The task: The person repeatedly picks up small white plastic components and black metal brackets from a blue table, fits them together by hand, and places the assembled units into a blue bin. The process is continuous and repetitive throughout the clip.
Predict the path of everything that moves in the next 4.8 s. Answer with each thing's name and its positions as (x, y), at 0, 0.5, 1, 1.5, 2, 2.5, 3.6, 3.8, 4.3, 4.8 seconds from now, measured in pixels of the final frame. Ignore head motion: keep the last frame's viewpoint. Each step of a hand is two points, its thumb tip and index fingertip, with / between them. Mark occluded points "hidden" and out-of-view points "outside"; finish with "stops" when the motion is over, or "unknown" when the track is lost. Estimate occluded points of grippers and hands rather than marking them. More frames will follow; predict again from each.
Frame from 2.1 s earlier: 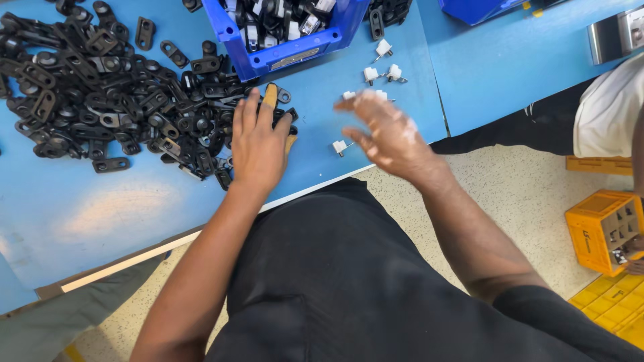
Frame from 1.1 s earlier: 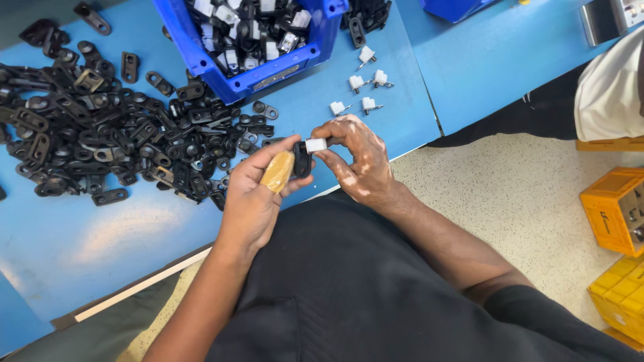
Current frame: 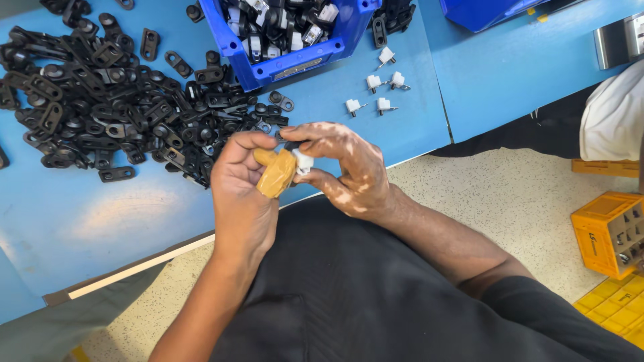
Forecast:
white plastic component: (303, 162) (333, 164) (304, 179) (308, 193) hidden hidden hidden hidden hidden hidden
black metal bracket: (292, 147) (302, 169) (288, 150) (305, 175) hidden hidden hidden hidden hidden hidden
white plastic component: (353, 105) (353, 105) (353, 105) (353, 105) (353, 105) (307, 113) (300, 160) (306, 159) (307, 164) (335, 151)
black metal bracket: (285, 133) (285, 133) (285, 133) (285, 133) (285, 133) (294, 137) (284, 150) (300, 153) (300, 132) hidden
white plastic component: (383, 104) (383, 104) (383, 104) (383, 104) (383, 104) (315, 128) (311, 121) stops
white plastic component: (397, 79) (397, 79) (397, 79) (397, 79) (358, 101) (331, 116) hidden hidden hidden hidden
left hand: (290, 163)/(273, 143) (276, 174)/(270, 152) (283, 163)/(262, 142) (277, 162)/(285, 151) (287, 158)/(281, 140) (290, 161)/(284, 138) (269, 157)/(284, 159) (286, 171)/(282, 152) (298, 171)/(280, 140) (274, 172)/(256, 156)
right hand: (293, 179)/(308, 150) (309, 179)/(319, 156) (303, 202)/(305, 162) (291, 219)/(321, 175) (337, 104)/(362, 53) (321, 126)/(324, 105) (305, 164)/(302, 153) (309, 163)/(305, 146) (298, 184)/(311, 153) (313, 179)/(324, 145)

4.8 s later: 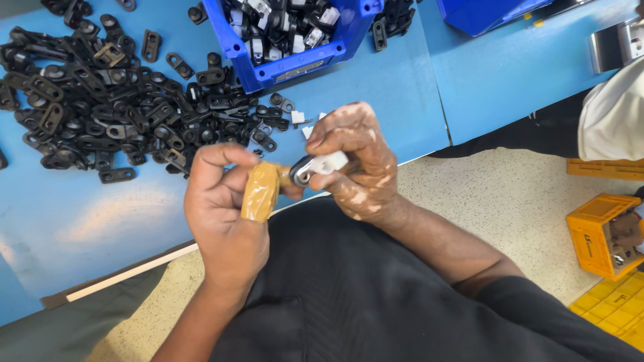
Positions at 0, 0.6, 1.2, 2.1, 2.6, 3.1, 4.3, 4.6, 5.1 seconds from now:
white plastic component: (328, 163) (311, 195) (307, 192) hidden hidden hidden hidden hidden hidden
white plastic component: (298, 117) (298, 117) (298, 117) (304, 130) (295, 153) (296, 162) (320, 167) (346, 155) (321, 181)
black metal bracket: hidden hidden hidden (279, 142) (279, 158) (280, 178) (304, 168) (313, 161) (304, 162)
left hand: (270, 182)/(251, 166) (278, 167)/(266, 151) (277, 177)/(270, 160) (264, 148)/(274, 131) (278, 160)/(274, 145) (270, 161)/(285, 165) (299, 191)/(282, 159) (293, 178)/(278, 154) (282, 163)/(263, 147)
right hand: (308, 188)/(319, 155) (297, 204)/(305, 173) (289, 214)/(315, 175) (308, 135)/(301, 120) (298, 162)/(298, 142) (306, 171)/(300, 163) (304, 187)/(323, 149) (314, 185)/(325, 156) (305, 202)/(313, 167)

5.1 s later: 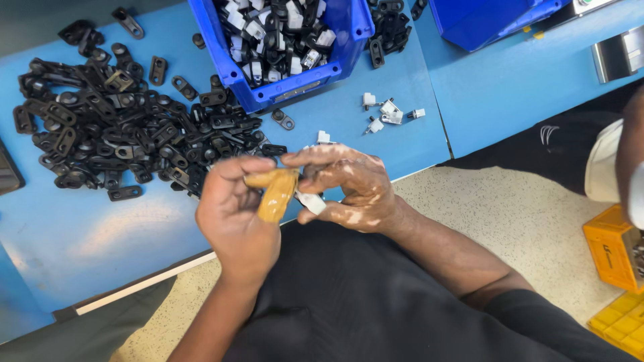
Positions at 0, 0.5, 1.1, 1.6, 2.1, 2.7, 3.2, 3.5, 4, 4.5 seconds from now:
white plastic component: (313, 203) (306, 215) (324, 220) hidden hidden hidden hidden hidden hidden hidden
white plastic component: (301, 152) (301, 152) (301, 152) (303, 158) (301, 165) (294, 175) (287, 185) (296, 181) (322, 200) (298, 200)
black metal bracket: (274, 150) (274, 150) (274, 150) (263, 156) (292, 182) (278, 203) (273, 173) (283, 185) (287, 188) (280, 188)
left hand: (278, 184)/(258, 170) (297, 199)/(288, 178) (287, 200)/(276, 186) (260, 173)/(258, 153) (270, 181)/(284, 166) (270, 190)/(282, 182) (269, 199)/(252, 164) (266, 191)/(255, 163) (284, 200)/(257, 174) (260, 173)/(252, 162)
right hand: (300, 221)/(307, 188) (287, 244)/(315, 197) (322, 233)/(308, 194) (308, 167)/(300, 153) (304, 172)/(300, 155) (293, 195)/(290, 192) (288, 198)/(291, 170) (293, 195)/(298, 170) (284, 203)/(299, 191) (288, 215)/(296, 178)

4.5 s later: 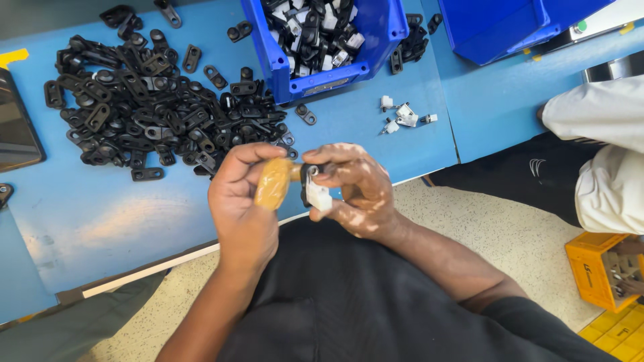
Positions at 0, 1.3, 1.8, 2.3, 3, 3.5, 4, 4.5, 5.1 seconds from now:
white plastic component: hidden (322, 157) (314, 157) (313, 161) (320, 166) (320, 161) (340, 173) (324, 199) (316, 188)
black metal bracket: hidden (273, 139) (299, 162) (303, 174) (308, 169) (307, 166) (313, 173) (310, 177) (318, 164)
left hand: (285, 165)/(278, 153) (266, 155)/(275, 133) (298, 177)/(294, 161) (295, 179)/(294, 155) (308, 189)/(304, 157) (289, 178)/(287, 149) (297, 179)/(279, 159) (291, 168)/(287, 154) (307, 156)/(296, 140)
right hand: (307, 211)/(320, 175) (330, 162)/(318, 148) (317, 166)/(315, 146) (313, 174)/(313, 152) (319, 183)/(321, 151) (318, 173)/(328, 148) (314, 188)/(322, 172) (312, 207)/(325, 180) (305, 209)/(322, 175)

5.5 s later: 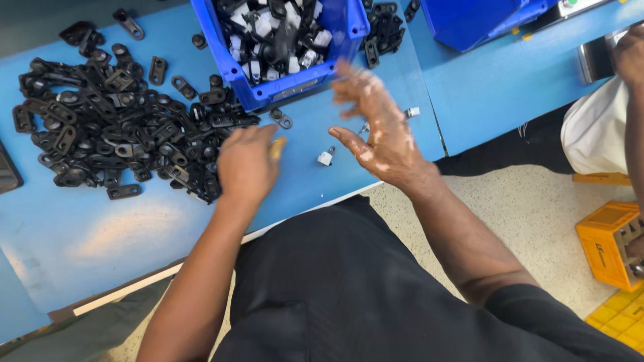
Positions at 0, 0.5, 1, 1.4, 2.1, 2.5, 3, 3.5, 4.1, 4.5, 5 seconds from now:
white plastic component: (325, 158) (346, 149) (330, 147) (307, 170) (311, 164) (335, 173) (318, 170) (319, 180) (332, 190) hidden hidden
black metal bracket: hidden (310, 146) (312, 160) (298, 179) (302, 169) (308, 175) (304, 160) (313, 163) (340, 183) hidden hidden
white plastic component: (379, 119) (379, 119) (379, 119) (379, 119) (379, 119) (379, 119) (379, 119) (379, 119) (379, 119) (379, 119) (305, 135)
left hand: (280, 143)/(274, 128) (300, 137)/(300, 130) (302, 160)/(308, 145) (291, 177)/(296, 162) (292, 172)/(277, 162) (289, 173)/(280, 152) (292, 159)/(261, 136) (290, 155)/(284, 141) (271, 161)/(269, 148) (275, 151)/(273, 139) (271, 154)/(265, 139)
right hand: (325, 134)/(332, 89) (336, 159)/(343, 147) (334, 150)/(335, 132) (317, 167)/(305, 159) (309, 177)/(315, 155) (316, 186)/(326, 162) (306, 182)/(311, 159) (305, 196)/(325, 160) (326, 202)/(327, 177) (395, 91)/(419, 74) (307, 153)/(310, 135)

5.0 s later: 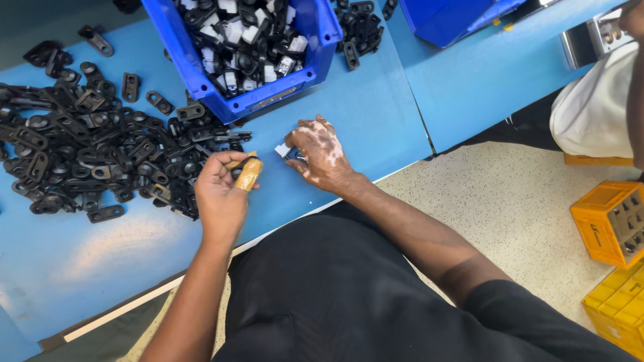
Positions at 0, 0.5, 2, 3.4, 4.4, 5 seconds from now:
white plastic component: (283, 150) (246, 171) (217, 202) (230, 214) hidden hidden
black metal bracket: (243, 166) (265, 181) (256, 175) (272, 183) hidden hidden
white plastic component: (350, 101) (350, 101) (350, 101) (350, 101) hidden (289, 173)
left hand: (252, 169)/(245, 155) (259, 198)/(249, 184) (256, 190)/(238, 170) (242, 171)/(246, 162) (257, 174)/(246, 164) (266, 187)/(266, 156)
right hand: (290, 164)/(291, 145) (285, 179)/(273, 158) (266, 201)/(269, 179) (273, 211)/(286, 186) (312, 157)/(309, 142) (301, 175)/(293, 161)

